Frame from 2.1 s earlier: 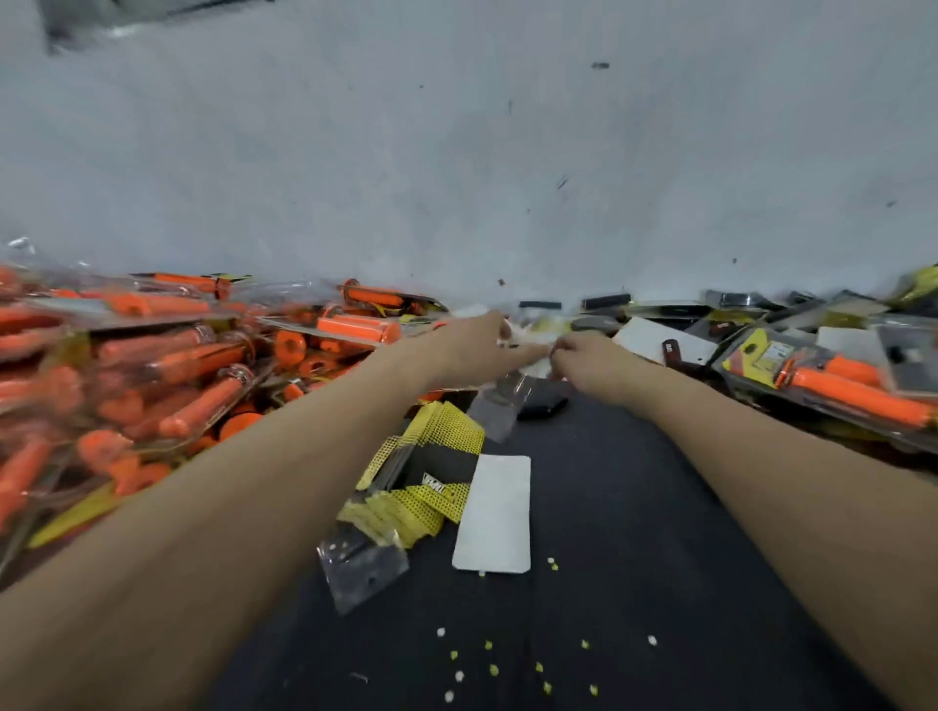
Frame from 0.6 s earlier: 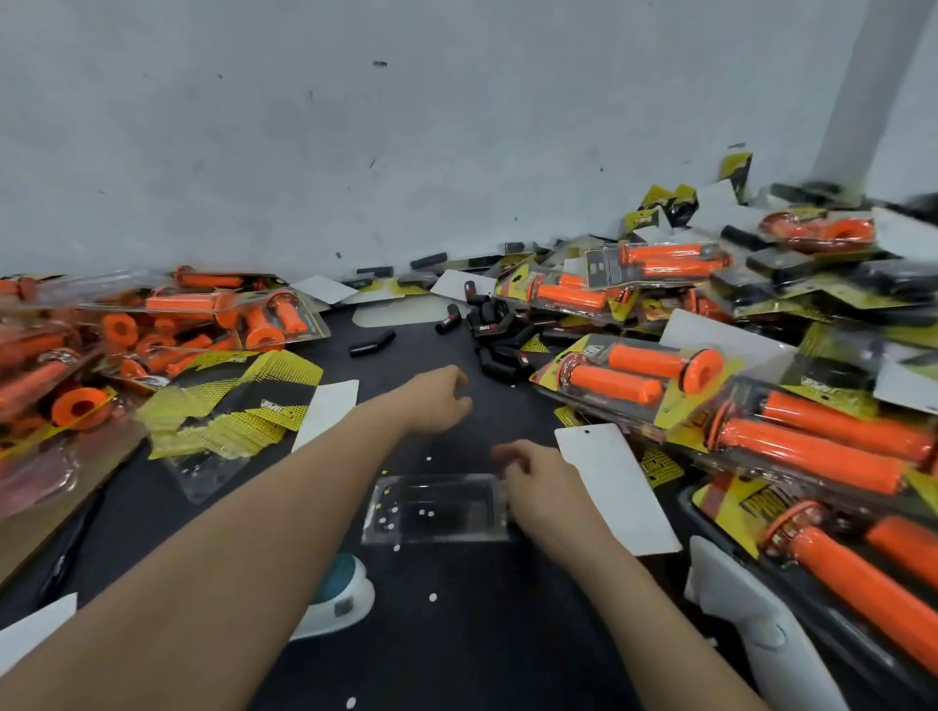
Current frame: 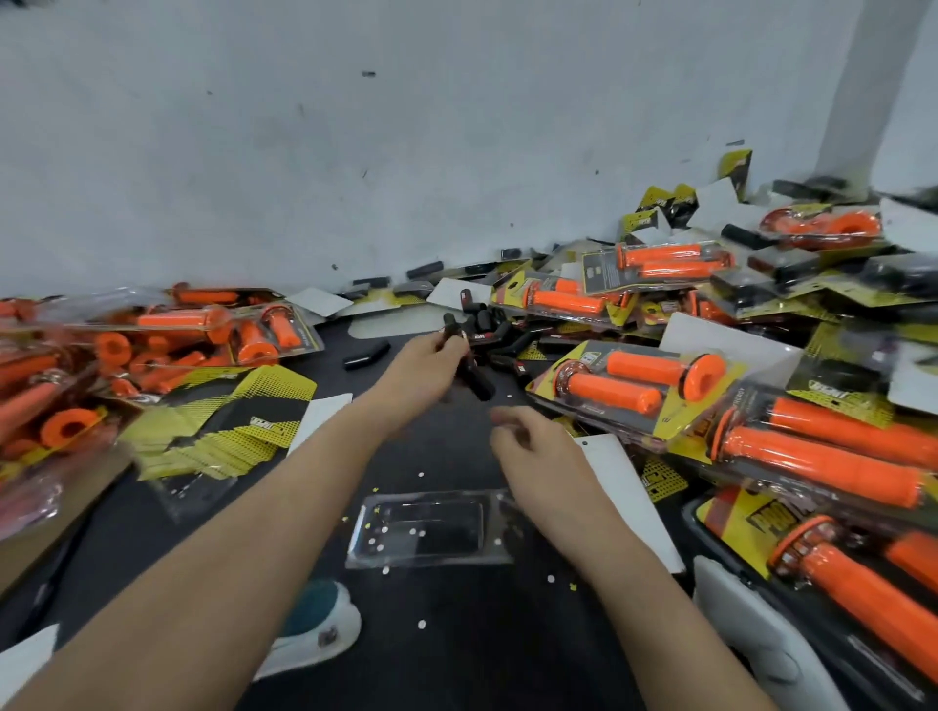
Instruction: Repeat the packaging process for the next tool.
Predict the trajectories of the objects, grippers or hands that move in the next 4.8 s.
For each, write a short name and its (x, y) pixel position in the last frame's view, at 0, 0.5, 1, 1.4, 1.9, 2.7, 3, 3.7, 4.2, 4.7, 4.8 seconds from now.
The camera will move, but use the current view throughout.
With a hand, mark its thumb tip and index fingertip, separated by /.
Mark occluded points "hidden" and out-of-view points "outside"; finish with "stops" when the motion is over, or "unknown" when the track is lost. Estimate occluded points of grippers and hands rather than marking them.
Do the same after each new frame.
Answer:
clear plastic blister shell: (432, 529) (432, 529) (432, 529) (432, 529) (432, 529) (486, 523) (434, 568) (451, 543) (456, 537) (439, 537) (439, 537)
black angled rubber sleeve: (466, 361) (379, 463) (441, 470) (448, 481) (404, 490) (346, 409) (323, 413) (457, 525) (466, 535) (455, 537) (455, 537)
left hand: (462, 343)/(468, 362) (352, 446)/(386, 447) (385, 464)/(412, 475) (386, 477)/(418, 502) (377, 499)/(378, 471) (273, 401)/(295, 378) (256, 422)/(262, 412) (425, 515)/(423, 505) (437, 523)/(434, 521) (307, 456)/(312, 453) (311, 441)/(310, 439)
right hand: (497, 423)/(481, 407) (397, 484)/(395, 465) (460, 455)/(454, 418) (478, 458)/(468, 421) (507, 474)/(491, 427) (438, 431)/(383, 458) (380, 502)/(325, 522) (510, 525)/(510, 517) (522, 532)/(511, 511) (525, 506)/(519, 496) (524, 500)/(522, 507)

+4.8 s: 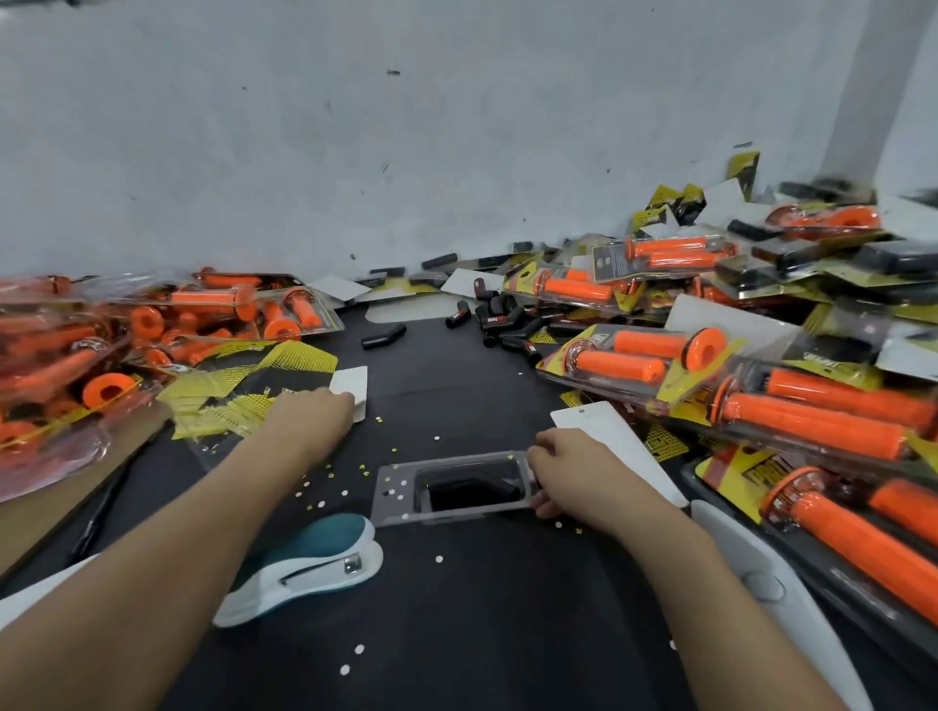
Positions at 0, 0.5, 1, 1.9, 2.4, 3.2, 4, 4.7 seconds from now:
clear plastic blister shell: (456, 488) (460, 486) (460, 486) (460, 486) (460, 486) (441, 478) (447, 480) (495, 474)
black angled rubber sleeve: (473, 493) (473, 493) (473, 493) (473, 493) (473, 493) (473, 493) (473, 493) (498, 474)
yellow and black card with white back: (349, 391) (306, 366) (427, 386) (371, 423) (322, 440) (318, 474) (339, 470) (386, 484)
left hand: (336, 405)/(334, 404) (260, 376)/(262, 376) (320, 390)/(344, 372) (321, 419)/(341, 417) (254, 430)/(277, 423) (248, 446)/(266, 468) (270, 439)/(291, 444) (326, 468)/(339, 477)
right hand: (536, 454)/(533, 464) (515, 403)/(518, 389) (505, 373)/(496, 374) (461, 398)/(453, 393) (472, 411)/(462, 392) (449, 465)/(455, 443) (452, 464)/(455, 443) (489, 442)/(512, 425)

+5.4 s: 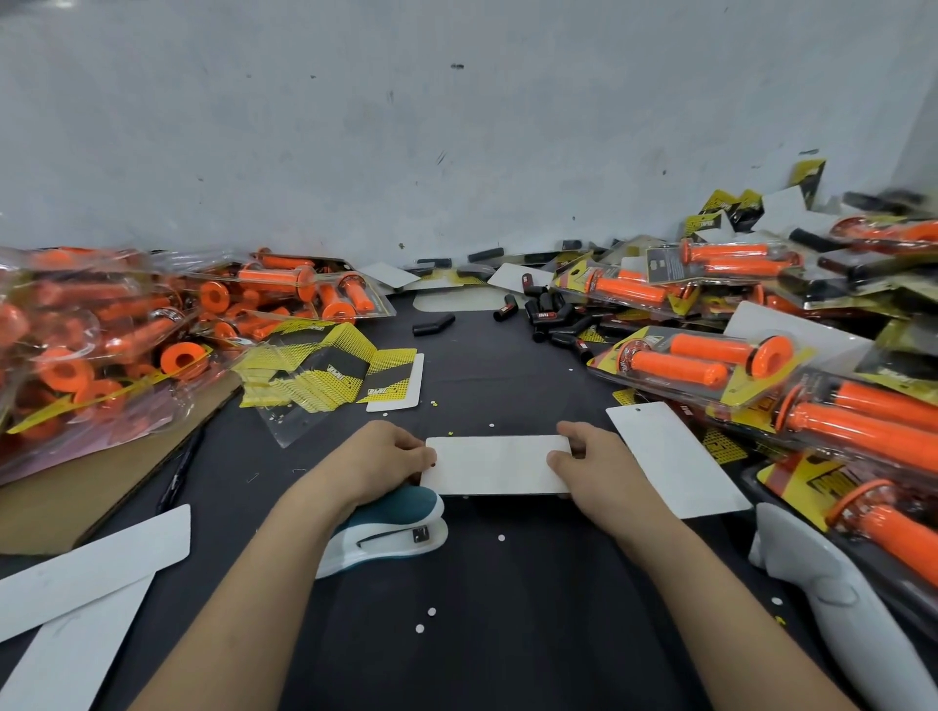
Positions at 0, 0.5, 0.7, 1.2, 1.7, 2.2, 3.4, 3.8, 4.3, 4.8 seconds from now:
clear plastic blister shell: (540, 431) (531, 400) (527, 387) (536, 456) (501, 502) (483, 511) (524, 505) stops
black angled rubber sleeve: hidden hidden hidden (542, 448) (505, 493) (486, 502) (480, 513) hidden hidden hidden
yellow and black card with white back: (497, 465) (501, 410) (519, 399) (532, 468) (499, 518) (480, 530) (484, 537) stops
teal and white hole punch: (381, 531) (381, 531) (381, 531) (381, 531) (382, 532) (387, 527) (368, 534) (365, 541) stops
left hand: (434, 445)/(435, 466) (439, 395)/(436, 409) (452, 384)/(459, 394) (412, 416)/(430, 397) (409, 411)/(426, 448) (414, 426)/(426, 468) (413, 461)/(413, 476) (411, 496)/(395, 466) (407, 503)/(388, 471) (409, 497)/(398, 468)
right hand: (554, 451)/(557, 417) (571, 391)/(574, 354) (609, 357)/(558, 389) (569, 428)/(559, 429) (526, 468)/(528, 458) (511, 478)/(504, 476) (443, 411)/(442, 392) (344, 448)/(356, 472) (355, 447)/(350, 473) (371, 454)/(357, 487)

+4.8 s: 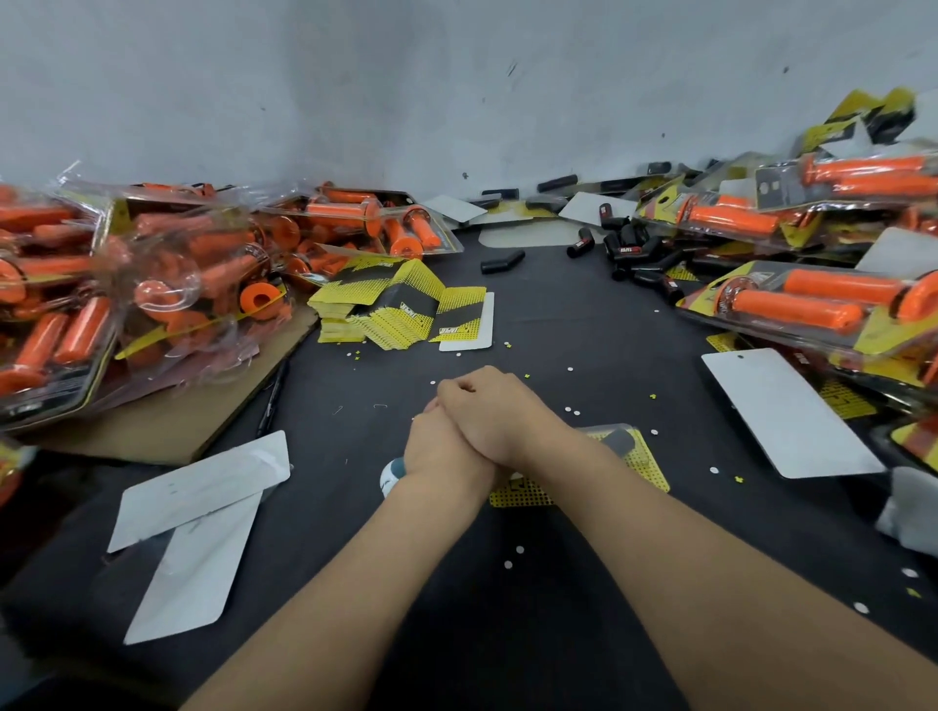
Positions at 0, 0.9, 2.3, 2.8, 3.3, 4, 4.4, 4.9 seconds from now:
clear plastic blister shell: (608, 449) (539, 451) (887, 276) hidden hidden hidden hidden hidden
black angled rubber sleeve: hidden (552, 449) (890, 273) hidden hidden hidden hidden hidden
yellow and black card with white back: (577, 474) (522, 480) outside hidden hidden hidden hidden hidden
teal and white hole punch: (447, 474) (465, 459) (474, 464) hidden hidden (419, 472) (452, 466) (499, 464)
clear plastic blister shell: hidden hidden hidden hidden hidden (179, 546) (265, 484) (347, 472)
left hand: (488, 431)/(475, 401) (511, 364)/(508, 406) (827, 294)/(831, 330) unknown
right hand: (451, 385)/(437, 417) (513, 468)/(516, 406) outside unknown

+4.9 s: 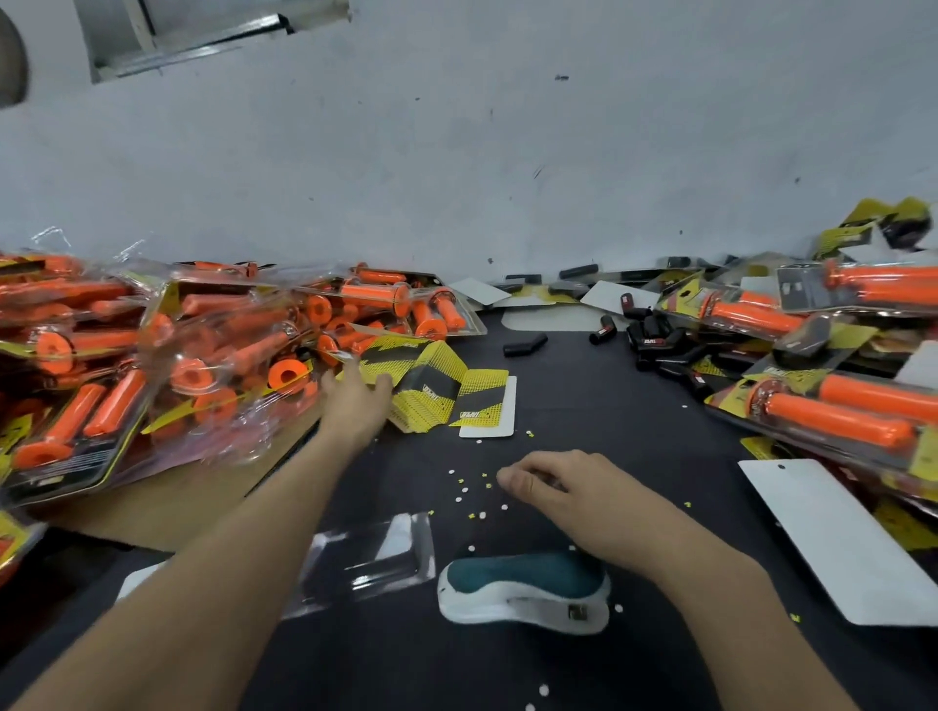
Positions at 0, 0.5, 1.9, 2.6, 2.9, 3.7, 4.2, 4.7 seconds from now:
clear plastic blister shell: (359, 564) (359, 564) (359, 564) (359, 564) (356, 564) (349, 562) (545, 476) (630, 452)
yellow and black card with white back: (481, 399) (481, 399) (481, 399) (481, 399) (488, 394) (518, 389) stops
white backing card: (501, 418) (501, 418) (501, 418) (501, 418) (512, 401) (522, 404) stops
blister pack of orange grips: (441, 315) (441, 315) (428, 300) stops
left hand: (385, 373)/(352, 358) (409, 360)/(373, 357) (419, 322)/(409, 324) (532, 498)/(532, 485) (529, 442)/(502, 428) (415, 551)/(431, 525) (649, 422)/(672, 466) (573, 411)/(580, 430)
right hand: (501, 466)/(499, 485) (543, 432)/(543, 462) (547, 375)/(529, 380) (635, 475)/(607, 467) (673, 497)/(651, 471) (603, 474)/(576, 449) (664, 429)/(640, 405) (731, 442)/(728, 423)

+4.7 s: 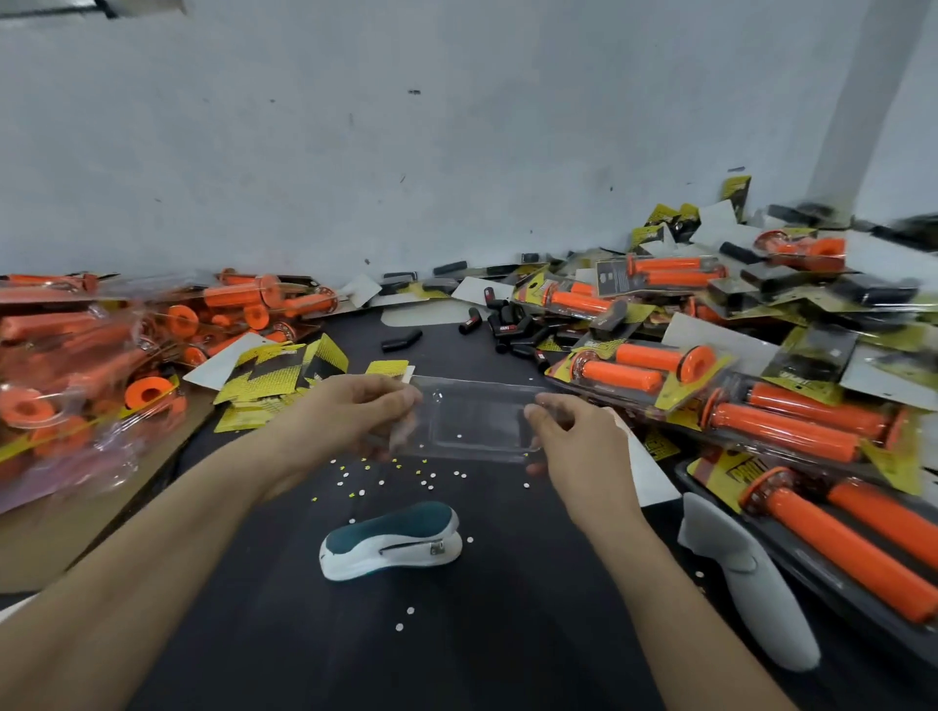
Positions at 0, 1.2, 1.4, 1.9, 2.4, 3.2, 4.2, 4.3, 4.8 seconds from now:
clear plastic blister shell: (472, 419) (465, 468) (465, 468) (467, 468) (458, 467) stops
yellow and black card with white back: (387, 371) (387, 371) (388, 381) (396, 396) (353, 359) (477, 401) (431, 367) (410, 372) (358, 474)
left hand: (416, 392)/(425, 407) (383, 410)/(379, 418) (393, 400)/(371, 400) (364, 418)/(364, 412) (290, 365)/(286, 362) (351, 428)/(359, 415) (411, 363)/(411, 387) (426, 357)/(435, 384) (338, 454)/(341, 461)
right hand: (535, 401)/(537, 387) (522, 433)/(520, 434) (527, 431)/(521, 440) (523, 433)/(526, 426) (529, 415)/(539, 401) (515, 389)/(504, 389) (473, 389)/(458, 391) (448, 412)/(435, 383) (472, 413)/(460, 397)

